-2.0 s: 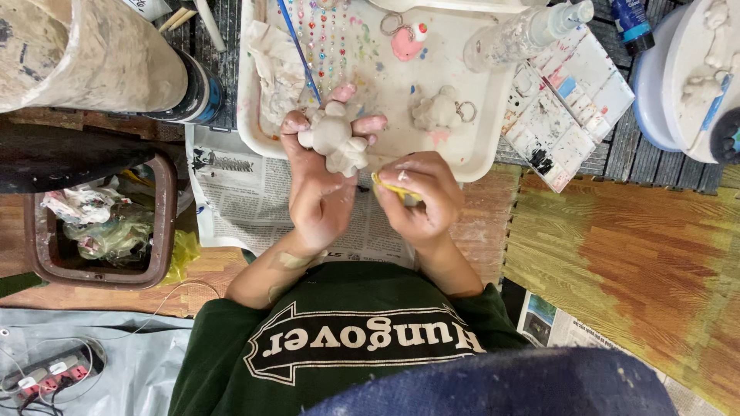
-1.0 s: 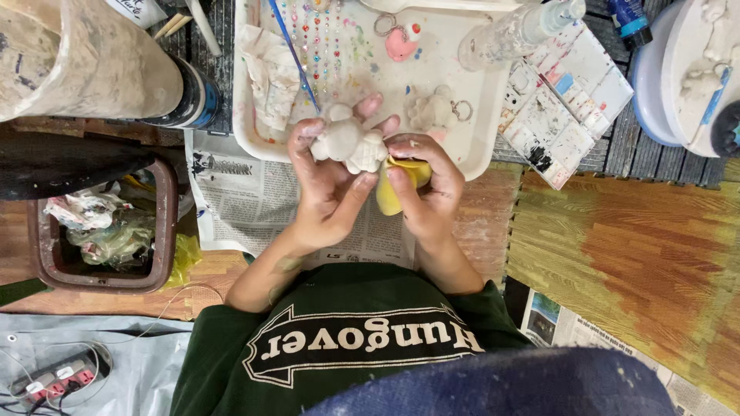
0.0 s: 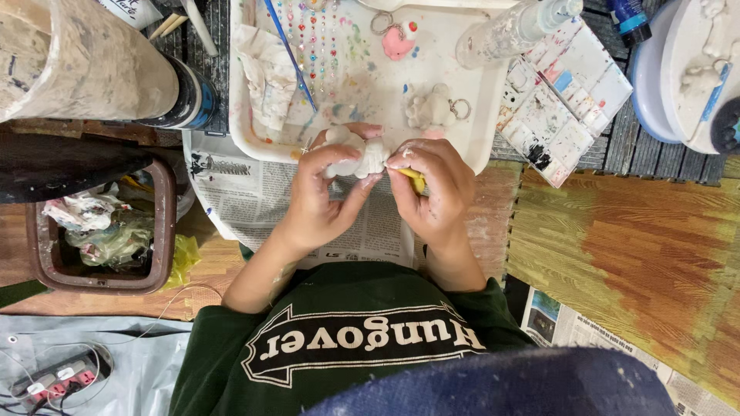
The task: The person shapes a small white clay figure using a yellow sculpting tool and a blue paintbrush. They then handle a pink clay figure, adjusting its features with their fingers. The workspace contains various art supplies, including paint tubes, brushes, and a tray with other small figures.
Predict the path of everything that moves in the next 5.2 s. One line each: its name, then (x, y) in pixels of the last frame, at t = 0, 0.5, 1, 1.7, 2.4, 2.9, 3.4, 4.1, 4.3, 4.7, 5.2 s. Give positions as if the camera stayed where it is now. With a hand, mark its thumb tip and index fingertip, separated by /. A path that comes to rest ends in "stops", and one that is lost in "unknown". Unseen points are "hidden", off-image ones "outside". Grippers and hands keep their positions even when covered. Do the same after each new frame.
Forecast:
yellow sponge pad: (412, 179) (412, 178) (421, 185) (422, 178) (412, 177) (414, 179) (417, 177) (417, 176) (422, 175) (430, 165) (410, 179)
left hand: (377, 177)/(353, 150) (380, 172)/(353, 146) (376, 182)/(345, 144) (372, 186)/(339, 140) (372, 182)/(338, 143) (376, 179)/(345, 148) (383, 173)/(355, 154) (381, 174)/(357, 156) (378, 177)/(349, 148) (372, 177)/(340, 143) (374, 178)/(342, 142)
right hand: (389, 160)/(396, 157) (389, 157)/(399, 154) (407, 166)/(416, 161) (402, 163)/(410, 156) (391, 169)/(404, 158) (389, 164)/(396, 159) (395, 160)/(405, 155) (394, 161)/(403, 151) (401, 158)/(412, 151) (418, 153)/(437, 143) (392, 167)/(402, 166)

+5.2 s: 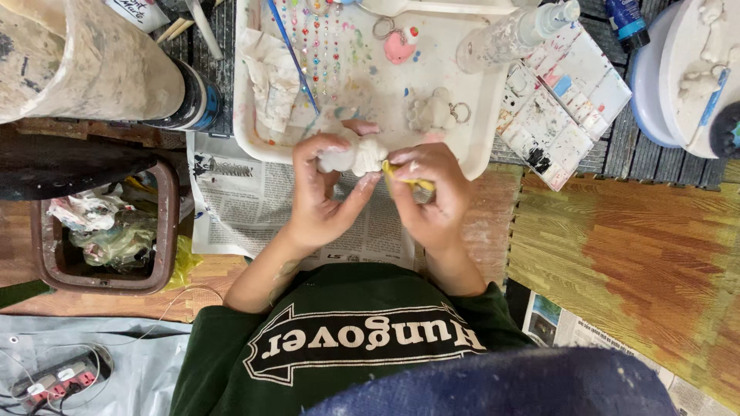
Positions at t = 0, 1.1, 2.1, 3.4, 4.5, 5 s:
white clay bear figure keychain: (353, 154) (361, 160) (350, 153) (358, 156) (305, 140) (301, 135)
yellow sponge pad: (410, 180) (409, 175) (412, 184) (388, 179) outside outside
left hand: (375, 179)/(345, 143) (381, 179)/(360, 138) (381, 184)/(347, 109) (375, 190)/(356, 114) (341, 174)/(288, 85) (335, 179)/(296, 75)
right hand: (393, 168)/(403, 167) (398, 162)/(404, 168) (396, 174)/(413, 165) (377, 173)/(375, 169) outside outside

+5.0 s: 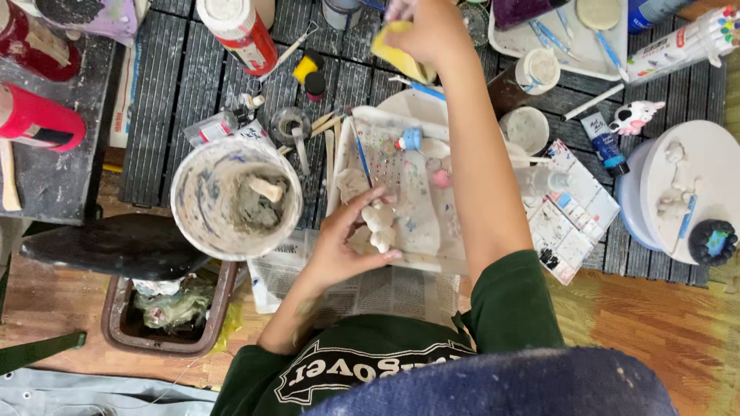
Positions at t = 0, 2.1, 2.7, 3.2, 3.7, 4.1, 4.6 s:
white clay bear figure keychain: (378, 224) (371, 233) (365, 225) (362, 223) (371, 243) (363, 238) (360, 233)
yellow sponge pad: (400, 51) (338, 62) stops
blue paintbrush: (362, 156) outside outside (240, 21) (212, 215) (232, 211) (291, 109)
left hand: (398, 257)/(381, 185) (386, 269)/(378, 197) (383, 261)/(373, 191) (382, 259)/(364, 192) (389, 255)/(387, 224) (388, 253)/(384, 219) (379, 262)/(354, 200)
right hand: (387, 39)/(396, 20) (394, 17)/(408, 24) outside outside/(281, 5) (223, 218)/(228, 208) (242, 217)/(247, 203) (285, 104)/(294, 96)

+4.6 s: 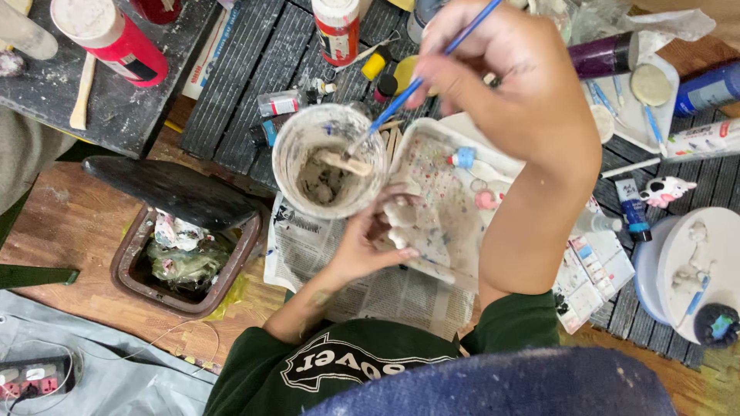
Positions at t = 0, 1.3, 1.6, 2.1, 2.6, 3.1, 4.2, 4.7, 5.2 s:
white clay bear figure keychain: (401, 223) (414, 251) (424, 251) (429, 243) stops
blue paintbrush: (425, 74) (519, 299) (518, 292) (516, 287) (517, 281) (516, 273) (539, 258) (522, 261) (530, 264)
left hand: (414, 255)/(404, 191) (389, 253)/(437, 228) (404, 253)/(448, 230) (413, 246)/(448, 220) (413, 245)/(447, 221) (407, 241)/(445, 221) (428, 259)/(449, 224) (417, 248)/(446, 222) (414, 243)/(446, 220)
right hand: (423, 68)/(429, 64) (544, 316)/(537, 295) (532, 304)/(528, 293) (524, 301)/(521, 286) (531, 291)/(526, 274) (532, 282)/(527, 265) (555, 263)/(544, 251) (547, 264)/(537, 251) (547, 271)/(535, 259)

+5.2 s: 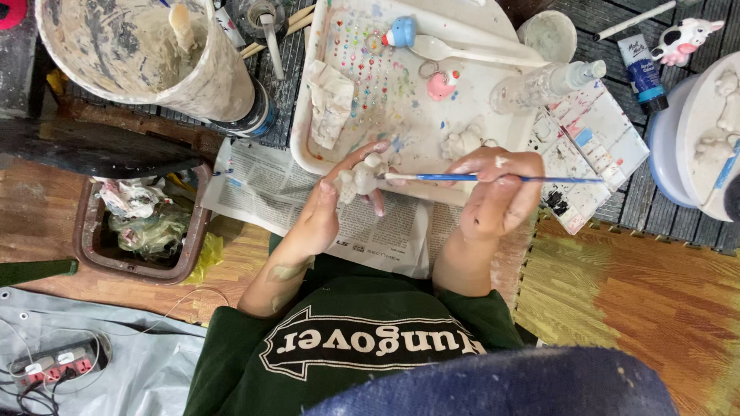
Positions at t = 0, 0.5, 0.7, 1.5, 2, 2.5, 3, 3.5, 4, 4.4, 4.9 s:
white clay bear figure keychain: (360, 178) (352, 170) (348, 160) (340, 161) (327, 160) (368, 159) (443, 134) (451, 133) (457, 131) (461, 130) (418, 137)
blue paintbrush: (486, 177) (509, 163) (502, 120) (429, 122) (463, 108) (507, 66) (595, 63) (565, 47) (537, 32) (516, 20) (491, 79)
left hand: (324, 181)/(383, 142) (309, 163)/(366, 127) (299, 151)/(359, 119) (288, 153)/(330, 122) (287, 137)/(346, 130) (314, 142)/(359, 135) (314, 143)/(359, 138) (348, 143)/(381, 142) (371, 104)/(390, 71) (388, 114)/(418, 93) (351, 122)/(401, 107)
right hand: (506, 181)/(493, 169) (542, 173)/(536, 155) (526, 160)/(525, 143) (388, 157)/(409, 154) (398, 145)/(438, 143) (408, 107)/(463, 122) (468, 83)/(539, 108) unknown

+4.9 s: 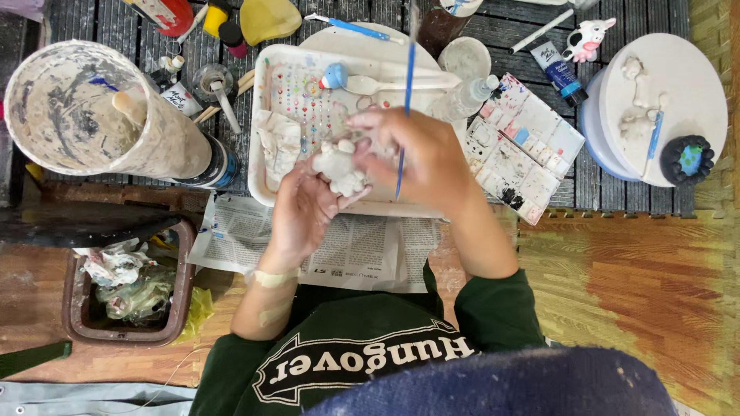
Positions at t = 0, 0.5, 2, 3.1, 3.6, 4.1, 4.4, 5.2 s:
white clay bear figure keychain: (340, 168) (337, 175) (611, 103) (644, 128) stops
blue paintbrush: (407, 104) (399, 133) (648, 117) (583, 151) (502, 189) (499, 191) (498, 193) (472, 198)
small white clay figure with key ring: (408, 164) (408, 164) (408, 164) (408, 164) (408, 164) (399, 186) (398, 183) (407, 207)
left hand: (300, 162)/(345, 140) (293, 170)/(339, 151) (534, 192)/(544, 174) (513, 227)/(519, 180) (399, 202)/(399, 163) (393, 204)/(398, 168) (387, 199)/(393, 174) (398, 215)/(399, 191)
right hand: (348, 165)/(368, 143) (338, 211)/(369, 178) (570, 121)/(633, 95) (541, 152)/(546, 175) (462, 189)/(473, 200) (460, 187)/(466, 197) (459, 190)/(464, 198) (412, 222)/(444, 224)

